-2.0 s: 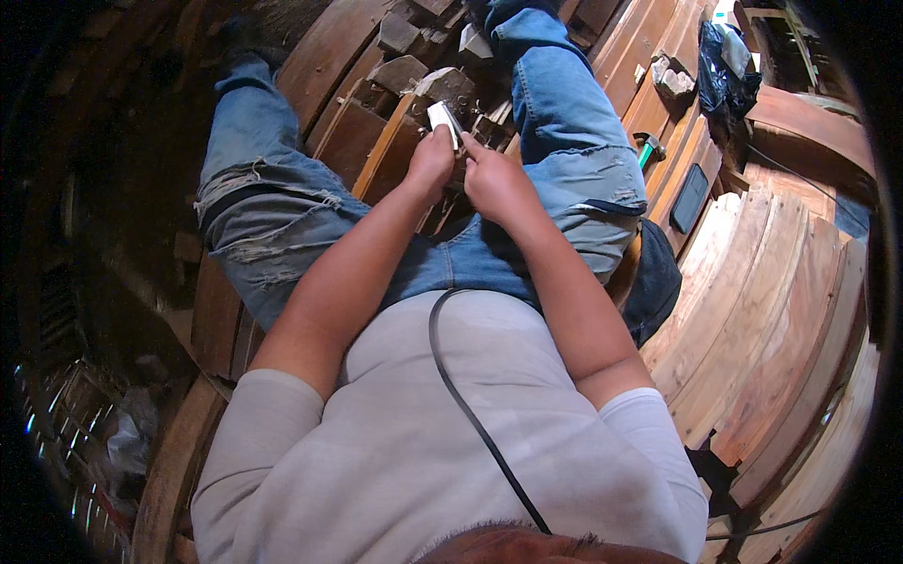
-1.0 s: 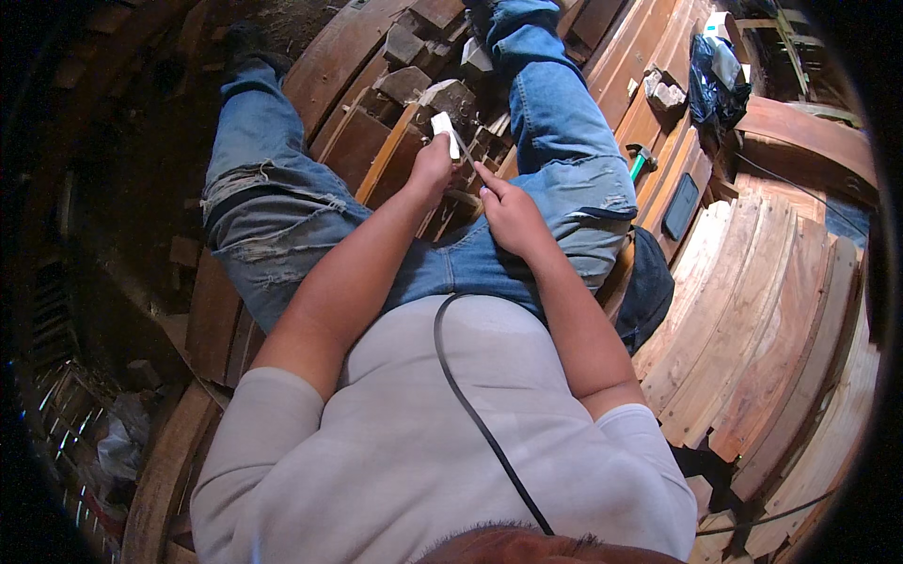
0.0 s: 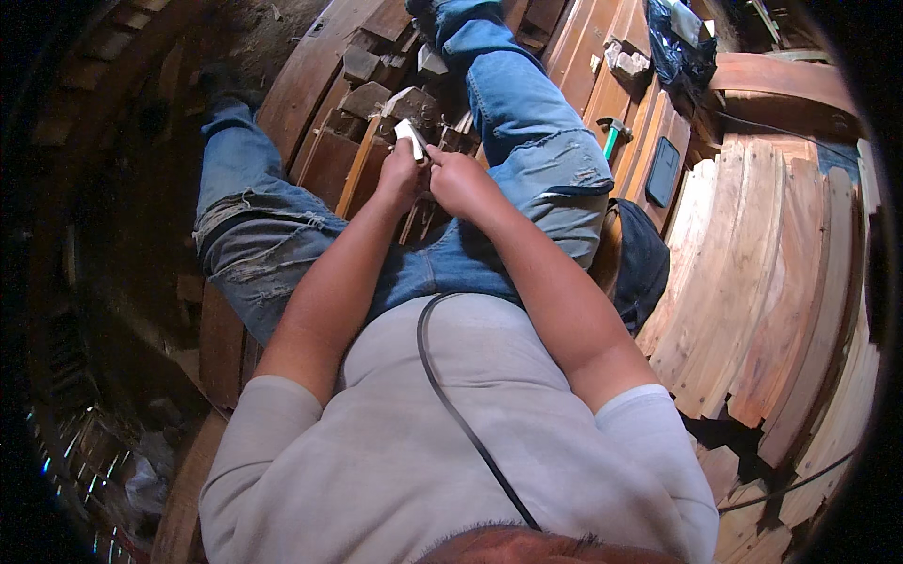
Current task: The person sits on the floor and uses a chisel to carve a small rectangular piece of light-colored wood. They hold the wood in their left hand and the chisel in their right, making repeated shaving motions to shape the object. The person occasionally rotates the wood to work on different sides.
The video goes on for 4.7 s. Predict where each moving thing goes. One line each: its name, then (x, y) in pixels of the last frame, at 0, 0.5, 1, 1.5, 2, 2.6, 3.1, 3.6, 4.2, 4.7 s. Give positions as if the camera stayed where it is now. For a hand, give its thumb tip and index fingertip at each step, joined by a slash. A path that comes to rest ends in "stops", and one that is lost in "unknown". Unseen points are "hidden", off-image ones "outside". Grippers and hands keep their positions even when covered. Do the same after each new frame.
small light-colored wood piece: (409, 140) (404, 135) (406, 139) (399, 130) (391, 135) (390, 147) (398, 134) (414, 140) (435, 148) (435, 160)
blue-handled chisel: (427, 148) (424, 140) (421, 133) (463, 142) (454, 141) (453, 151) (461, 142) (478, 124) (497, 113) (468, 123)
left hand: (407, 138)/(424, 153) (406, 136)/(428, 141) (406, 134)/(422, 148) (388, 126)/(418, 134) (382, 130)/(414, 128) (381, 138)/(397, 142) (397, 133)/(408, 135) (417, 142)/(420, 136) (414, 144)/(433, 139) (425, 162)/(437, 159)
right hand: (438, 169)/(429, 151) (427, 166)/(424, 156) (427, 145)/(420, 134) (464, 148)/(455, 132) (457, 147)/(446, 130) (455, 159)/(443, 141) (453, 155)/(452, 142) (454, 147)/(463, 126) (472, 130)/(479, 113) (466, 142)/(469, 123)

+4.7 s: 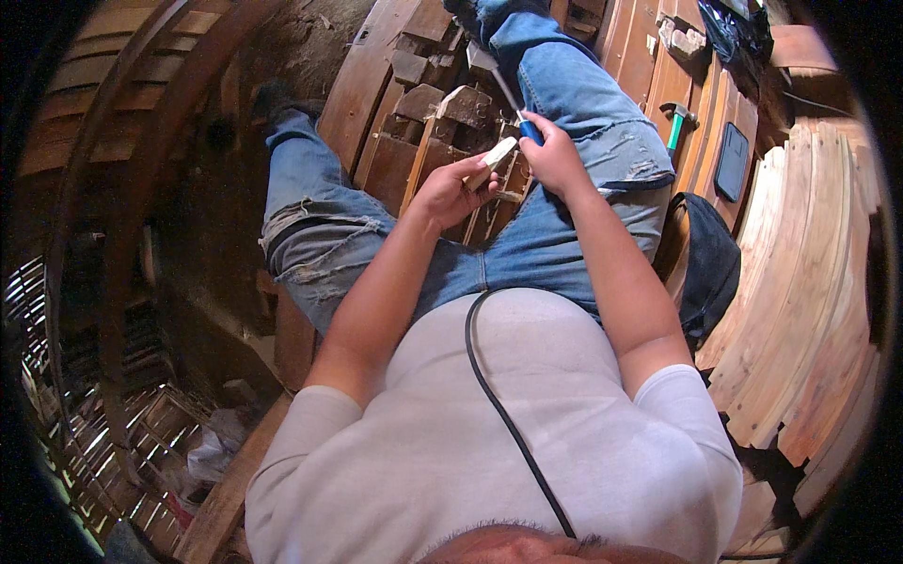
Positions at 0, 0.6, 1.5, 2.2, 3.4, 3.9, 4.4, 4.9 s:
small light-colored wood piece: (492, 158) (456, 136) (466, 143) (468, 144) stops
blue-handled chisel: (522, 118) (499, 167) (502, 168) (500, 158) (503, 149) (509, 175) (490, 149) (502, 169)
left hand: (482, 161)/(496, 157) (457, 143)/(467, 142) (466, 148)/(475, 147) (470, 151)/(480, 148) (465, 148)/(474, 148) (469, 148)/(477, 144) stops
right hand: (522, 138)/(525, 117) (504, 181)/(499, 159) (513, 188)/(503, 162) (509, 174)/(499, 150) (511, 168)/(504, 144) (520, 196)/(508, 170) (503, 169)/(494, 148) (518, 195)/(508, 168)

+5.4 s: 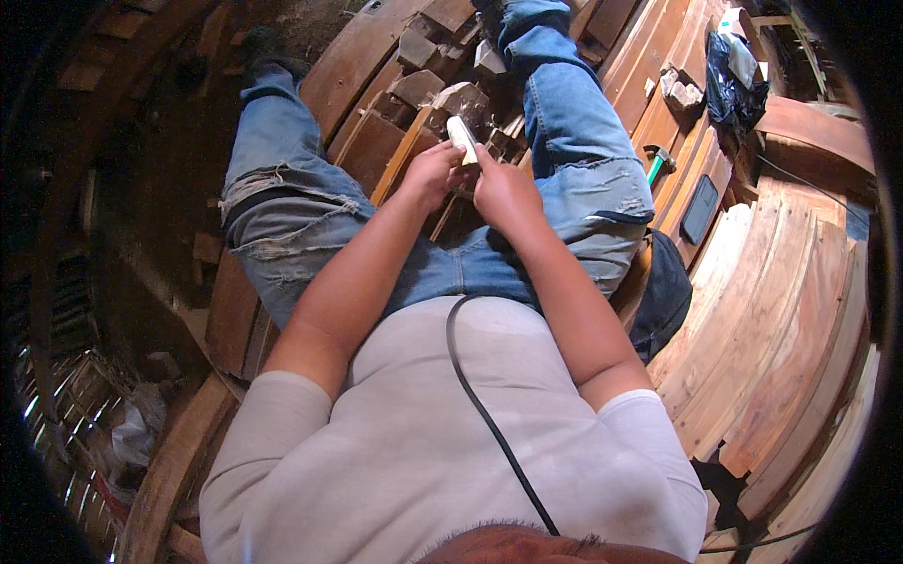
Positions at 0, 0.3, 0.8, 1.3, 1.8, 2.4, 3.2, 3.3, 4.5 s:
blue-handled chisel: (478, 149) (497, 150) (485, 151) (492, 166) (487, 155) (486, 155) (501, 178) (500, 177) (489, 152)
right hand: (490, 179)/(485, 152) (504, 175)/(498, 150) (495, 183)/(488, 155) (504, 192)/(496, 165) (501, 185)/(493, 159) (501, 183)/(492, 157) (511, 202)/(505, 176) (510, 202)/(504, 177) (496, 170)/(491, 148)

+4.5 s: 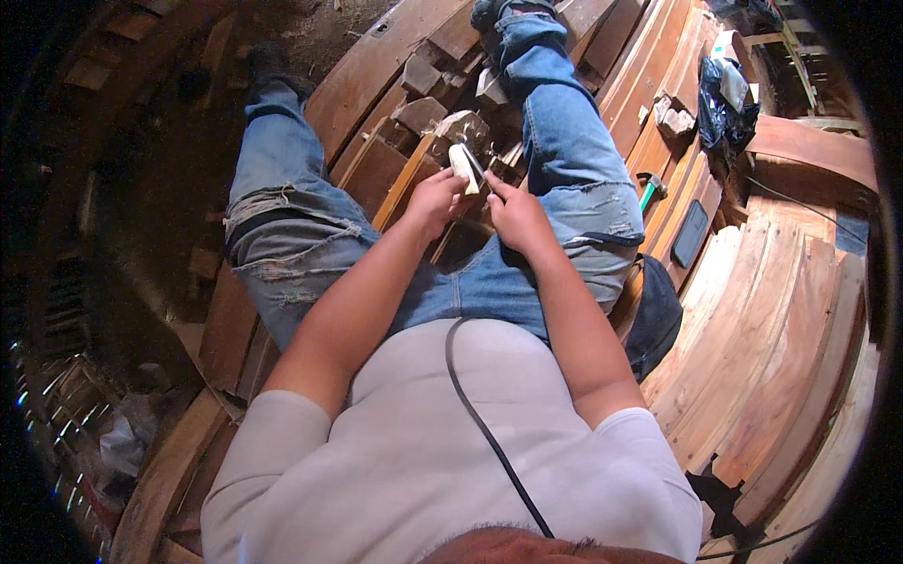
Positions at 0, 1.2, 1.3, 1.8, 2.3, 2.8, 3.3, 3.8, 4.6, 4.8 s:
blue-handled chisel: (487, 179) (517, 181) (508, 175) (497, 152) (488, 210) (487, 199) (481, 183) (490, 191) (483, 184) (479, 174)
left hand: (463, 178)/(468, 169) (468, 169)/(455, 156) (466, 170)/(448, 154) (472, 190)/(465, 179) (468, 186)/(470, 183) (466, 178)/(469, 176) (470, 177)/(474, 173) stops
right hand: (493, 197)/(488, 174) (511, 186)/(507, 177) (502, 179)/(498, 172) (483, 161)/(492, 146) (497, 227)/(491, 198) (498, 224)/(490, 198) (489, 206)/(482, 183) (497, 215)/(491, 190) (491, 206)/(486, 181) (485, 197)/(482, 174)

